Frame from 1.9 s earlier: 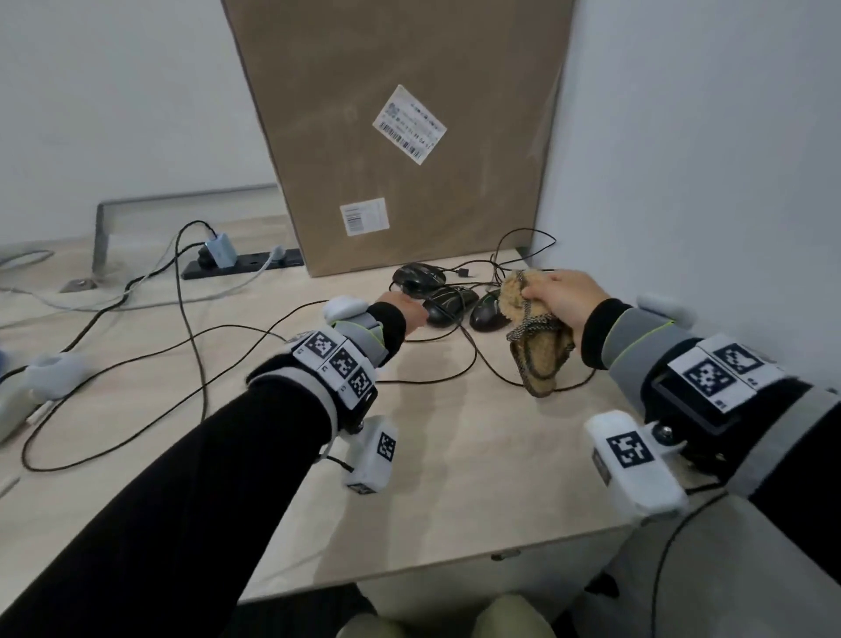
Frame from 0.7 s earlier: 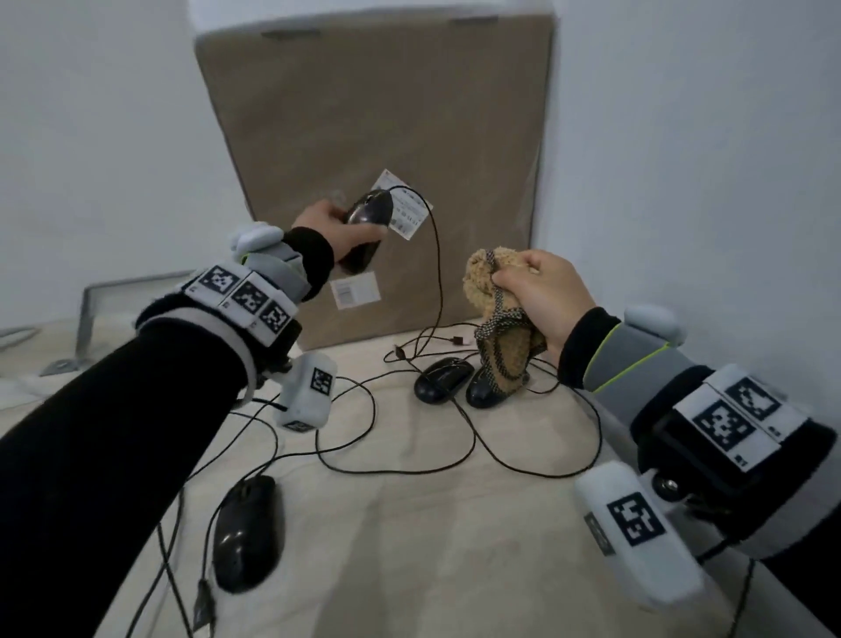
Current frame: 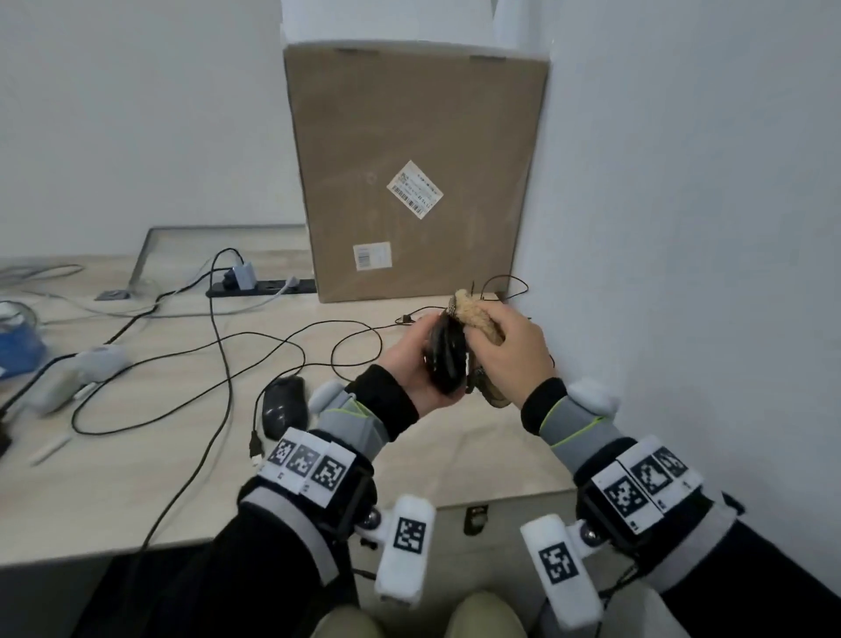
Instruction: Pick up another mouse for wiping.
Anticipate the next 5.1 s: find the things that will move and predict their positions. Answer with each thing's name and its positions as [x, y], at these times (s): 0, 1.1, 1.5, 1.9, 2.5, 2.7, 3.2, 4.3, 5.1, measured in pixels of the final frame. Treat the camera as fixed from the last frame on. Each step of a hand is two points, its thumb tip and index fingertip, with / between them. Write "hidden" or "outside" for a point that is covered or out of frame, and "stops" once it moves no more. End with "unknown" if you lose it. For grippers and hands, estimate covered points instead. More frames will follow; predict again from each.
tan cleaning cloth: [478, 335] [465, 401] [466, 392] [460, 400] [466, 361] [443, 392] [438, 390] [473, 402] [478, 404]
black wired mouse: [445, 353] [431, 376] [442, 394] [432, 399] [439, 372] [425, 391] [422, 380] [446, 397] [436, 371]
left hand: [446, 315]/[465, 336] [419, 352]/[433, 357] [432, 364]/[450, 370] [425, 367]/[442, 369] [427, 352]/[443, 353] [413, 353]/[431, 355] [413, 352]/[438, 360] [438, 367]/[456, 372] [421, 351]/[433, 350]
right hand: [470, 327]/[463, 314] [453, 347]/[436, 330] [459, 343]/[451, 349] [455, 350]/[446, 351] [469, 336]/[454, 318] [452, 380]/[430, 369] [445, 392]/[426, 370] [468, 364]/[449, 355] [480, 347]/[459, 340]

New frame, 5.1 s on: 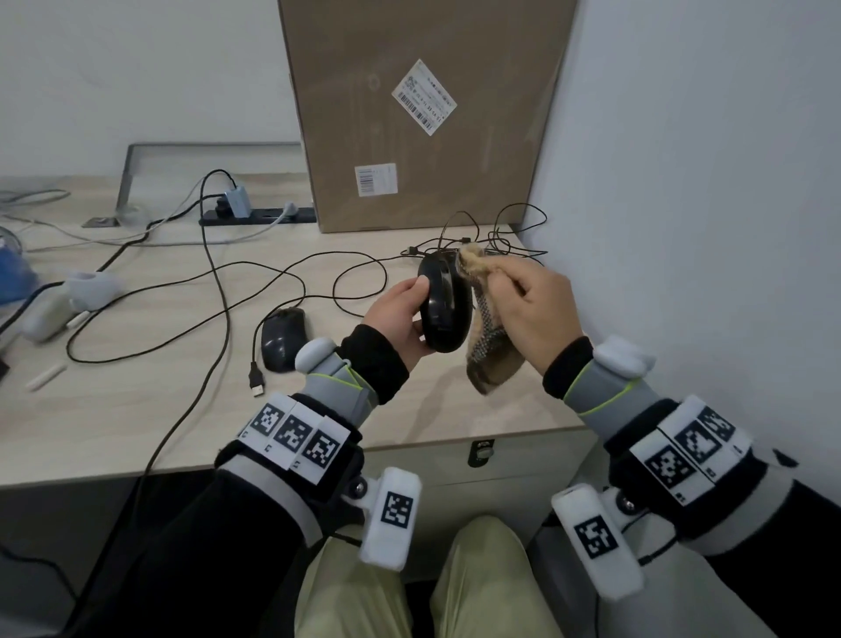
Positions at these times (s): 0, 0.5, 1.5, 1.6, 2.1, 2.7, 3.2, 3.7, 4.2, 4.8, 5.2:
tan cleaning cloth: [489, 335] [453, 304] [445, 324] [452, 328] [493, 343] [476, 353] [443, 345] [433, 335] [480, 347] [470, 361] [480, 351]
black wired mouse: [444, 301] [438, 328] hidden hidden [477, 334] [467, 343] [465, 337] [463, 331] [461, 325] [444, 361] [431, 357]
left hand: [427, 280]/[441, 279] [415, 288]/[463, 291] [441, 291]/[463, 305] [444, 288]/[464, 303] [459, 317]/[477, 322] [447, 293]/[460, 298] [401, 290]/[472, 314] [393, 288]/[460, 307] [444, 304]/[462, 311] [452, 316]/[470, 316] [450, 327]/[459, 316]
right hand: [495, 272]/[471, 266] [450, 288]/[425, 272] [441, 333]/[439, 292] [441, 345]/[445, 299] [488, 291]/[476, 273] [478, 331]/[459, 306] [443, 360]/[427, 323] [430, 362]/[413, 326] [490, 286]/[471, 288] [480, 326]/[462, 300] [468, 288]/[448, 295]

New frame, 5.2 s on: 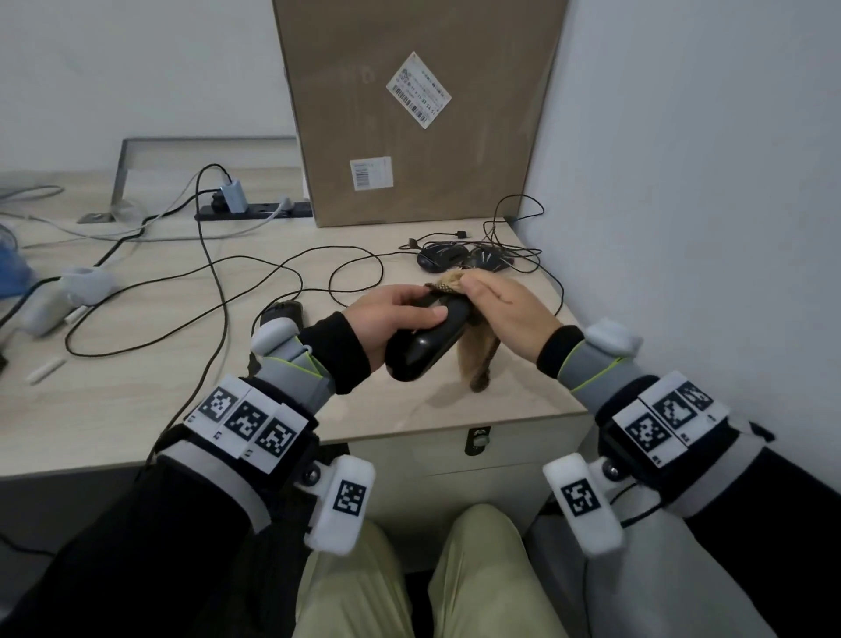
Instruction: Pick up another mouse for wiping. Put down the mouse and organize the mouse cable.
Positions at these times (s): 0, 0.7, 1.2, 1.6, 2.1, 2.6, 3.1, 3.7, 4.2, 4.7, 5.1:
tan cleaning cloth: [476, 339] [583, 263] [539, 278] [493, 306] [509, 290] [542, 252] [485, 313] [577, 257] [546, 304] [563, 260] [569, 221]
black wired mouse: [426, 337] [321, 321] [357, 369] [335, 376] stops
left hand: [446, 315]/[454, 304] [329, 277]/[323, 293] [349, 331]/[335, 337] [400, 224]/[426, 255] [347, 209]/[371, 207] [354, 207]/[320, 222] [416, 196]/[440, 212] [322, 171]/[371, 206] [355, 181]/[390, 188] [374, 181]/[403, 244] [417, 210]/[470, 265]
right hand: [463, 277]/[443, 284] [577, 179]/[574, 221] [495, 183]/[503, 206] [436, 210]/[452, 242] [435, 218]/[471, 246] [507, 155]/[530, 195] [417, 227]/[446, 252] [544, 157]/[564, 194] [487, 222]/[515, 248] [545, 157]/[556, 193] [558, 100]/[558, 145]

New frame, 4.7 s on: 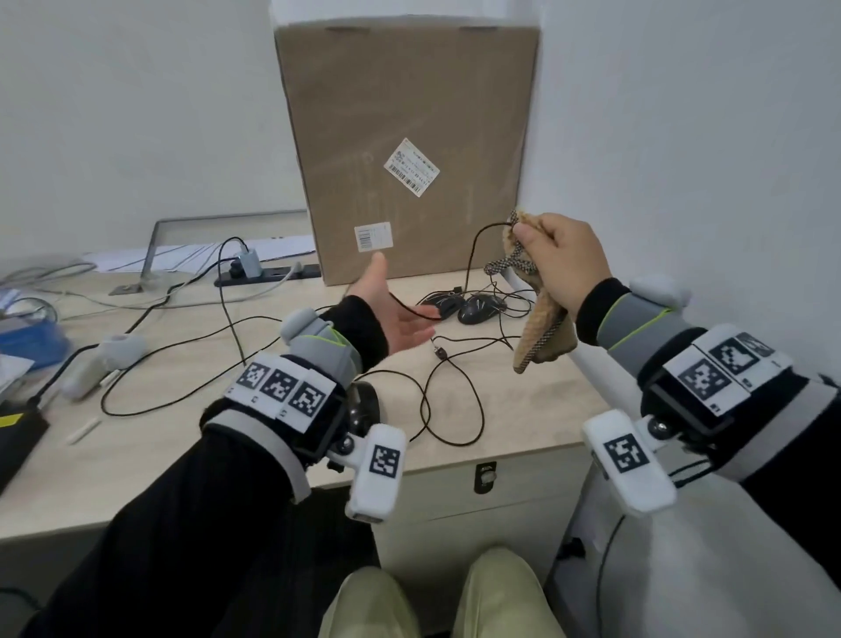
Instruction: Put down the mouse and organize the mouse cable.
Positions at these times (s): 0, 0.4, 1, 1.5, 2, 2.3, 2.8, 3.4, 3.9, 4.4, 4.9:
tan cleaning cloth: [541, 305] [543, 273] [566, 316] [526, 323] [584, 242] [543, 253] [561, 328] [491, 356] [503, 368] [471, 359] [450, 349]
left hand: [378, 250]/[405, 299] [416, 271]/[464, 314] [306, 248]/[339, 249] [435, 220]/[466, 245] [310, 217]/[353, 218] [405, 200]/[446, 248] [305, 242]/[321, 235] [426, 246]/[453, 257] [342, 252]/[373, 260] [315, 258]/[344, 263] [300, 261]/[322, 276]
right hand: [517, 224]/[529, 252] [522, 182]/[527, 215] [513, 244]/[540, 271] [450, 255]/[484, 272] [534, 178]/[552, 194] [487, 177]/[509, 195] [490, 263]/[510, 286] [424, 271]/[436, 294] [446, 322]/[456, 345] [448, 341]/[433, 336] [413, 306]/[422, 326]

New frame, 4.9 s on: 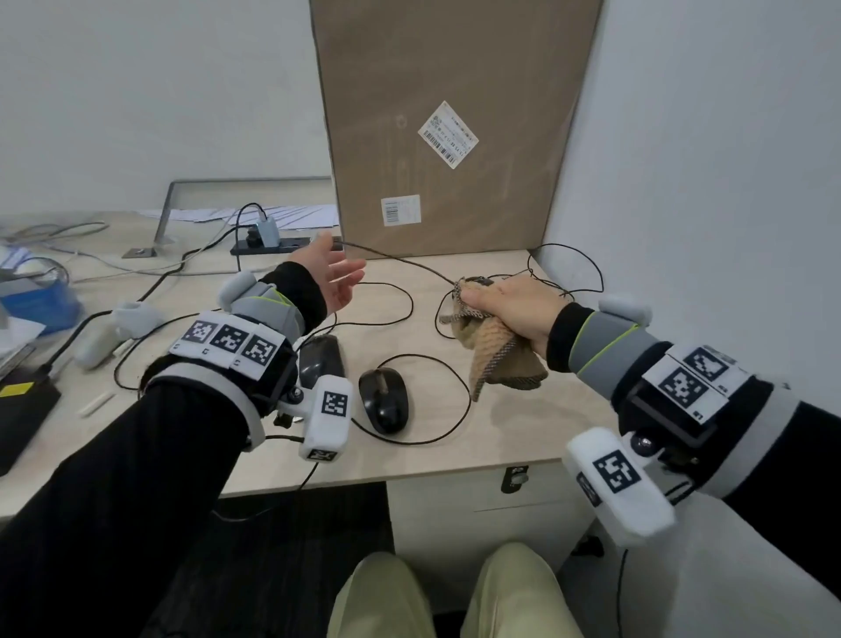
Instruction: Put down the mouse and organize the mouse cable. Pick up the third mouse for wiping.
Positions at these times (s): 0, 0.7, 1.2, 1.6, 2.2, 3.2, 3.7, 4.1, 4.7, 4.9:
tan cleaning cloth: [495, 345] [455, 322] [446, 419] [429, 412] [425, 362] [582, 323] [578, 273] [588, 255] [597, 263] [612, 279]
black wired mouse: [384, 400] [384, 400] [384, 400] [371, 370] [360, 345] stops
black wired mouse: [474, 292] [474, 292] [474, 292] [474, 292] [474, 292] [474, 292] [481, 290] [479, 250] [530, 228] [567, 254]
left hand: [330, 235]/[352, 253] [350, 293]/[357, 293] [328, 339]/[331, 326] [321, 352]/[326, 333] [329, 366]/[323, 360] [483, 310]/[484, 310] [496, 300]/[465, 286] [491, 249]/[482, 256] [547, 229]/[540, 236] [587, 244]/[592, 253]
right hand: [456, 294]/[464, 316] [411, 268]/[458, 257] [389, 427]/[390, 375] [366, 393]/[378, 370] [370, 336]/[388, 324] [583, 265]/[571, 286] [578, 214]/[574, 240] [592, 199]/[580, 222] [615, 193]/[598, 205] [618, 203]/[609, 201]

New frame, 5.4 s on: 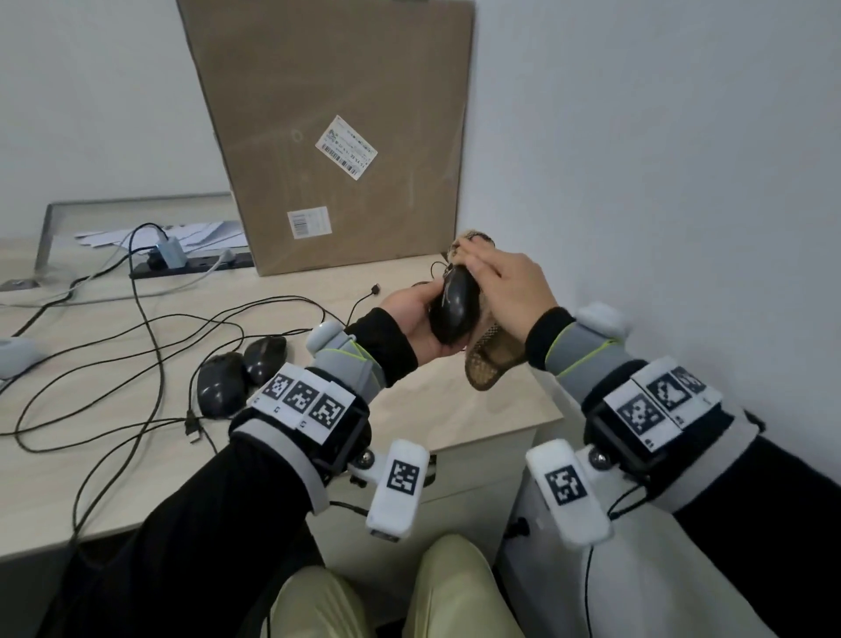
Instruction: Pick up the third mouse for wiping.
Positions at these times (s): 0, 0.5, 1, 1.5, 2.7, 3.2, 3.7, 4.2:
tan cleaning cloth: [489, 335] [475, 346] [432, 327] [456, 371] [454, 368] [458, 340] [464, 369] [470, 366]
black wired mouse: [455, 304] [441, 315] [415, 347] [429, 348] [425, 350] [424, 333] [422, 350] [422, 354]
left hand: [447, 280]/[467, 288] [434, 296]/[445, 304] [409, 296]/[441, 304] [418, 317]/[441, 327] [411, 313]/[441, 322] [408, 300]/[436, 306] [405, 320]/[434, 328] [401, 327]/[429, 332]
right hand: [464, 258]/[454, 241] [472, 283]/[461, 267] [424, 325]/[409, 308] [452, 312]/[445, 320] [430, 334]/[416, 337] [441, 309]/[427, 308] [442, 318]/[436, 324] [458, 295]/[443, 314]

